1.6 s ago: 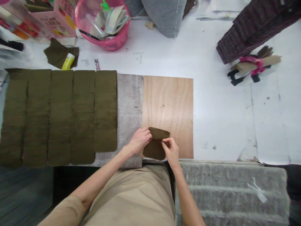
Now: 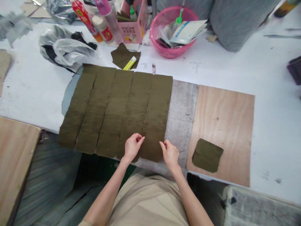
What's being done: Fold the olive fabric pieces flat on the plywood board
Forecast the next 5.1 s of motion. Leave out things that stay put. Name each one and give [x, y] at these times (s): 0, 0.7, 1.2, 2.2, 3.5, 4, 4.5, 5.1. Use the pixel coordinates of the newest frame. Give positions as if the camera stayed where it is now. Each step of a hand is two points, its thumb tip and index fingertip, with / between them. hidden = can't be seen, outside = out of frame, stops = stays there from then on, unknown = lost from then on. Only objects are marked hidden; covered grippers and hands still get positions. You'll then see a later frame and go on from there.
left hand: [144, 137]/[142, 141] [144, 137]/[142, 140] [137, 138]/[137, 138] [143, 139]/[144, 135] [141, 142]/[140, 132] [137, 141]/[139, 132] [137, 141]/[138, 132] [142, 146]/[144, 137]
right hand: [161, 142]/[163, 147] [161, 141]/[163, 147] [161, 141]/[163, 147] [162, 141]/[166, 141] [143, 139]/[140, 129] [145, 145]/[140, 134] [149, 141]/[146, 133] [151, 138]/[152, 138]

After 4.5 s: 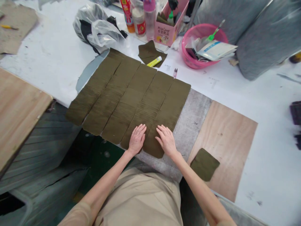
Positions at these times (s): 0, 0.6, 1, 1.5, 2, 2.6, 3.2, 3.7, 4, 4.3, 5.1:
left hand: [144, 135]/[148, 127] [147, 141]/[152, 133] [145, 140]/[148, 135] [144, 140]/[148, 137] [146, 135]/[148, 132] [146, 134]/[146, 135] [146, 131]/[147, 131] [150, 137]/[153, 135] [151, 137]/[152, 135] [151, 139]/[152, 136] [158, 159]/[164, 150]
right hand: [156, 137]/[155, 130] [158, 136]/[159, 135] [155, 137]/[157, 136] [155, 135]/[157, 136] [155, 135]/[157, 136] [155, 135]/[157, 136] [155, 136]/[157, 136] [158, 137]/[159, 135] [164, 139]/[166, 135] [164, 139]/[166, 134] [204, 161]/[205, 157]

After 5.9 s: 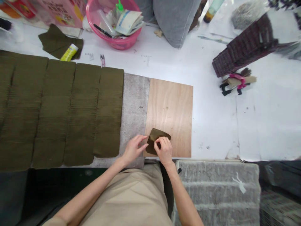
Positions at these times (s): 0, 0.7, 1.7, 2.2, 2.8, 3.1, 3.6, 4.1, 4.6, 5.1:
olive fabric piece: [155, 143] [153, 149] [130, 154] [108, 148] [109, 147] [109, 147] [110, 148] [109, 147] [112, 147] [113, 146]
left hand: [146, 144]/[147, 138] [147, 143]/[150, 142] [118, 148]/[117, 149] [95, 143]/[96, 144] [95, 142]/[94, 145] [95, 141]/[94, 145] [96, 141]/[94, 144] [89, 141]/[89, 140] [96, 146]/[99, 139] [99, 146]/[102, 138]
right hand: [157, 142]/[156, 143] [156, 142]/[155, 140] [137, 151]/[141, 155] [115, 144]/[120, 151] [117, 143]/[119, 148] [116, 142]/[119, 148] [117, 142]/[120, 148] [117, 142]/[120, 148] [117, 142]/[119, 148] [118, 139]/[120, 139]

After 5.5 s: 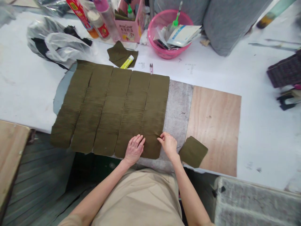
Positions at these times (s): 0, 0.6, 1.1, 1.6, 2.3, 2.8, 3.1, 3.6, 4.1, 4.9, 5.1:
olive fabric piece: [193, 152] [193, 152] [193, 152] [189, 150] [184, 154] [178, 156] [176, 157] [155, 155] [149, 151] stops
left hand: [141, 146]/[146, 139] [142, 146]/[146, 139] [146, 146]/[151, 138] [155, 150]/[160, 140] [179, 152]/[180, 144] [174, 151]/[174, 143] [174, 153]/[174, 153] [149, 147]/[143, 153] [141, 143]/[139, 147] stops
right hand: [159, 138]/[161, 139] [159, 136]/[161, 139] [160, 137]/[162, 136] [194, 143]/[194, 141] [188, 148]/[186, 148] [182, 149]/[181, 150] [177, 156]/[178, 154] [164, 150]/[165, 154] [158, 144]/[161, 150] stops

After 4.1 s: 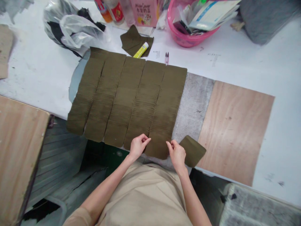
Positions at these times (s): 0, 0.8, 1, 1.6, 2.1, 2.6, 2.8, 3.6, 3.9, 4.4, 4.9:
olive fabric piece: [193, 151] [193, 151] [193, 151] [193, 151] [193, 151] [188, 152] [188, 157] [157, 149] stops
left hand: [150, 138]/[147, 142] [150, 137]/[147, 142] [150, 137]/[147, 142] [150, 138]/[147, 139] [154, 144]/[157, 138] [154, 144]/[157, 138] [163, 155]/[163, 139] [150, 141]/[146, 144] [149, 138]/[148, 141] stops
right hand: [168, 142]/[170, 148] [168, 141]/[169, 145] [168, 140]/[169, 145] [168, 140]/[170, 145] [173, 141]/[174, 141] [193, 147]/[197, 146] [189, 160]/[189, 156] [167, 141]/[169, 147] [168, 141]/[169, 146] stops

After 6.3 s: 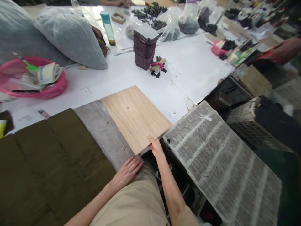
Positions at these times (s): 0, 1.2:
small plywood board: [136, 117] [172, 140]
right hand: [153, 136]/[152, 134] [169, 157]/[168, 154]

